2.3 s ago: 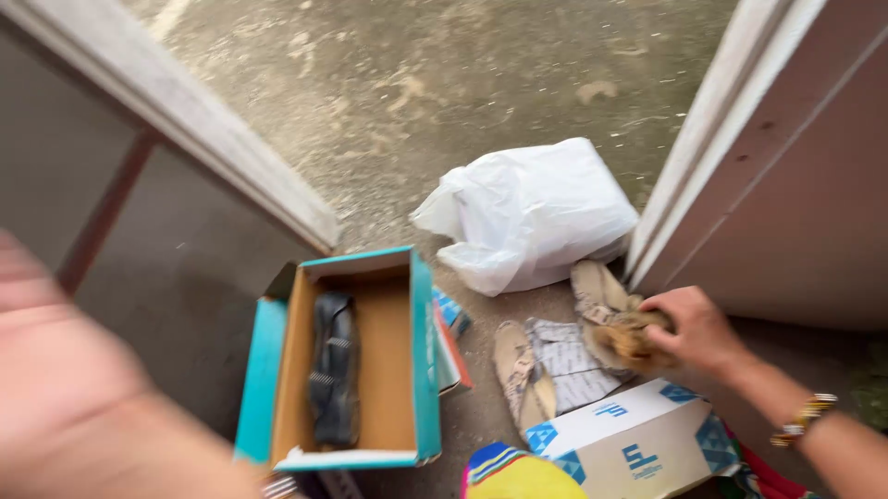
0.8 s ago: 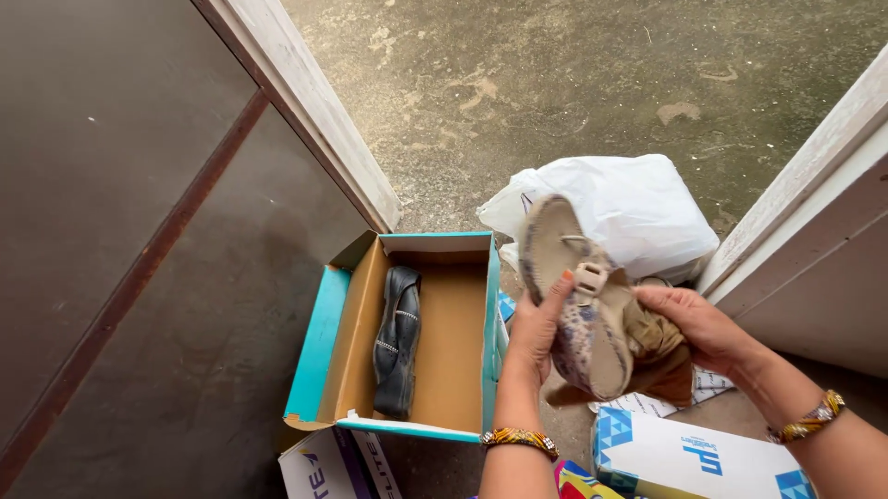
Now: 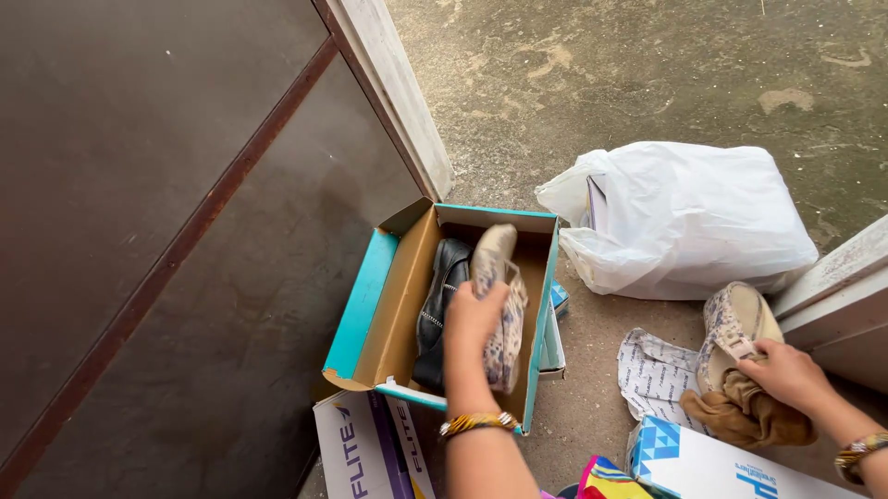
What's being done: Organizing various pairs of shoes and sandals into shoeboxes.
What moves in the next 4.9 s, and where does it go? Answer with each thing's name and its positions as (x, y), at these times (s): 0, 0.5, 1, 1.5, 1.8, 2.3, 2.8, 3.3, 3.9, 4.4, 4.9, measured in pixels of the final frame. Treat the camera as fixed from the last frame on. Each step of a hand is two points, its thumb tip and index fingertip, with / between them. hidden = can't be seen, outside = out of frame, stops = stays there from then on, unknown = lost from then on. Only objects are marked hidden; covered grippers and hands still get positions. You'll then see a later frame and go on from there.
floral wedge sandal: (501, 305) (487, 295) (463, 329) stops
floral wedge sandal: (735, 330) (753, 341) (740, 344) (660, 236) (730, 220) (839, 305) (843, 364) (832, 422) (807, 339) (779, 328) (769, 333)
brown cloth: (749, 413) (805, 433) (850, 374) (757, 351) (714, 381) (860, 442) outside outside outside (861, 364) (875, 386)
left hand: (501, 283)/(485, 285) (490, 301)/(468, 284) (666, 377)/(670, 278) (638, 307)/(565, 263) (710, 316)/(643, 273) (865, 372)/(800, 301) (863, 381)/(845, 372) (850, 322)/(879, 352) (838, 308)/(793, 274) (786, 286)/(766, 263) (771, 292)/(753, 264)
right hand: (737, 363)/(753, 346) (776, 342)/(787, 349) (741, 287)/(744, 303) (743, 295)/(736, 278) (728, 280)/(696, 256) (863, 345)/(822, 328) outside outside outside (846, 413)/(835, 373) outside

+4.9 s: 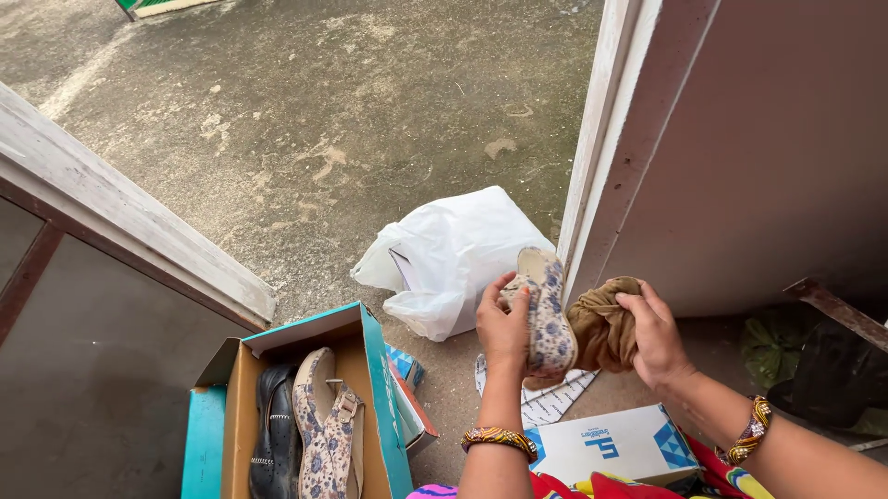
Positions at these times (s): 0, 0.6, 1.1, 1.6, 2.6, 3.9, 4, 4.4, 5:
floral wedge sandal: (544, 316) (538, 298) (551, 322) (601, 304) outside hidden hidden hidden hidden
brown cloth: (604, 324) (571, 332) (596, 343) (651, 363) outside outside outside outside outside
left hand: (528, 288)/(514, 273) (522, 290)/(516, 272) (538, 299)/(540, 288) (579, 315)/(582, 318) outside unknown
right hand: (623, 294)/(609, 285) (571, 360)/(560, 330) (603, 315)/(596, 297) (653, 320)/(649, 311) outside unknown

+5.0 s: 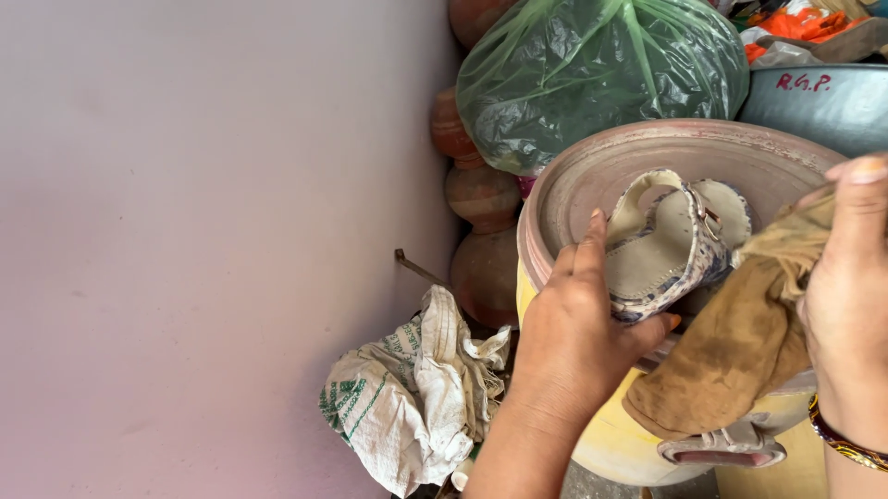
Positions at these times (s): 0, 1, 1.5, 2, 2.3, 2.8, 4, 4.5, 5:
floral wedge sandal: (673, 247) (666, 232) (600, 215) (470, 265) (423, 293) (399, 287) hidden hidden hidden
brown cloth: (735, 333) (734, 330) (713, 329) (613, 365) (578, 368) (566, 372) outside outside outside
left hand: (667, 332)/(589, 210) (666, 337)/(577, 212) (625, 311)/(510, 224) (519, 336)/(407, 269) (472, 350)/(365, 281) (451, 347)/(336, 281) outside outside outside
right hand: (872, 182)/(832, 195) (802, 167)/(780, 178) (760, 189)/(751, 201) (561, 244)/(568, 224) (505, 268)/(505, 242) (522, 251)/(523, 232) outside outside outside

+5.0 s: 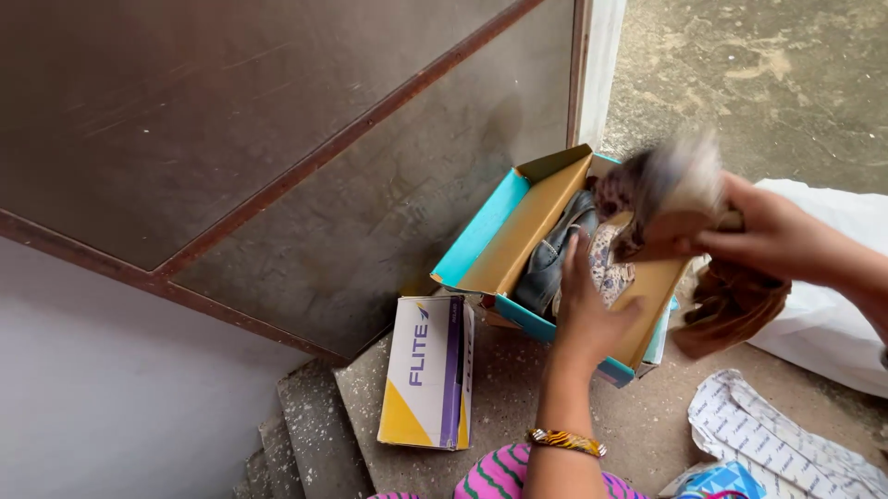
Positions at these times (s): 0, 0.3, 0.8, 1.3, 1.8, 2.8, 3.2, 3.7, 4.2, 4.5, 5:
floral wedge sandal: (666, 197) (646, 239) (639, 258) (644, 260) (663, 277) (663, 277) (663, 277) (663, 277) (663, 277) (663, 277) hidden
brown cloth: (731, 305) (724, 355) (710, 348) (709, 345) (753, 360) (794, 307) (504, 243) (544, 129) (586, 270) (706, 294) (776, 307)
teal Abros shoebox: (569, 270) (569, 270) (569, 270) (569, 270) (588, 267) (587, 251) (591, 249) (568, 261) (583, 268) (601, 287) (656, 300)
left hand: (635, 294)/(576, 232) (653, 286)/(584, 226) (642, 301)/(581, 252) (640, 331)/(624, 268) (457, 277)/(453, 279) (454, 246)/(461, 249) (434, 248)/(413, 231) (451, 257)/(435, 230) (464, 257)/(446, 233) (492, 266)/(483, 245) (679, 416)/(697, 394)
right hand: (689, 248)/(679, 206) (677, 248)/(667, 248) (682, 271)/(682, 254) (667, 284)/(666, 271) (781, 277)/(767, 280) outside/(860, 218) (507, 277)/(503, 246) (551, 152)/(545, 120) (581, 265)/(579, 237) (714, 285)/(713, 270) (791, 298)/(780, 286)

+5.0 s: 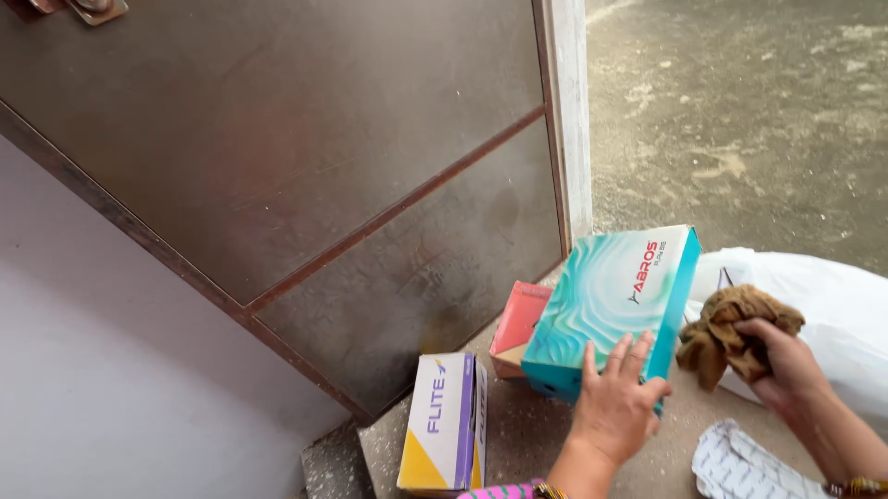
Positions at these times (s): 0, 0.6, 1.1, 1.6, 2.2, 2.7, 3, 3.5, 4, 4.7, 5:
brown cloth: (735, 333) (771, 354) (811, 344) (821, 340) (834, 339) (810, 317) (652, 315) (663, 280) (583, 266) (740, 339) (730, 423)
teal Abros shoebox: (613, 312) (605, 322) (621, 325) (621, 325) (621, 325) (607, 327) (618, 338) (610, 343) (623, 343) (634, 334) (646, 343)
left hand: (654, 415)/(664, 394) (638, 392)/(648, 366) (647, 389)/(659, 343) (634, 412)/(644, 361) (569, 360)/(530, 335) (544, 364)/(536, 375) (536, 366)/(510, 366) (528, 369)/(528, 363) (538, 360)/(533, 364) (543, 356)/(530, 368) (562, 367)/(533, 391)
right hand: (743, 323)/(736, 315) (784, 335)/(765, 324) (872, 315)/(821, 308) (861, 330)/(854, 312) outside/(866, 301) (872, 295)/(842, 272) (660, 338)/(651, 319) (634, 304)/(629, 283) (590, 290)/(574, 274) (740, 375)/(721, 357) (706, 367)/(704, 376)

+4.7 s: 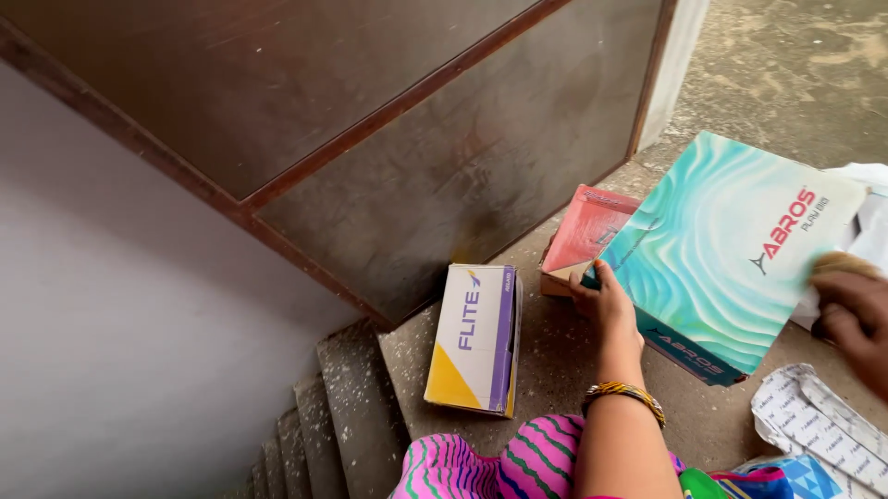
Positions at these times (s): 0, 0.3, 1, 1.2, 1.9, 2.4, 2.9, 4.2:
brown cloth: (839, 274) (791, 357) (676, 244) (733, 250) (683, 360) (714, 361) (727, 306) (816, 430)
teal Abros shoebox: (724, 254) (728, 265) (508, 201) (461, 281) (475, 320) stops
multicolored Dorson shoebox: (583, 240) (583, 240) (583, 240) (583, 240) (653, 258) (653, 274) (637, 219) (431, 278)
left hand: (598, 263)/(575, 274) (625, 278)/(573, 297) (429, 237)/(394, 243) (395, 312)/(370, 320) (423, 349)/(370, 369) (477, 236)/(455, 206) (356, 285)/(334, 241) unknown
right hand: (824, 313)/(806, 291) (789, 299)/(770, 307) (692, 228)/(686, 209) (742, 230)/(743, 213) (714, 311)/(704, 320) (735, 315)/(733, 316) (749, 261)/(731, 271) (803, 394)/(789, 382)

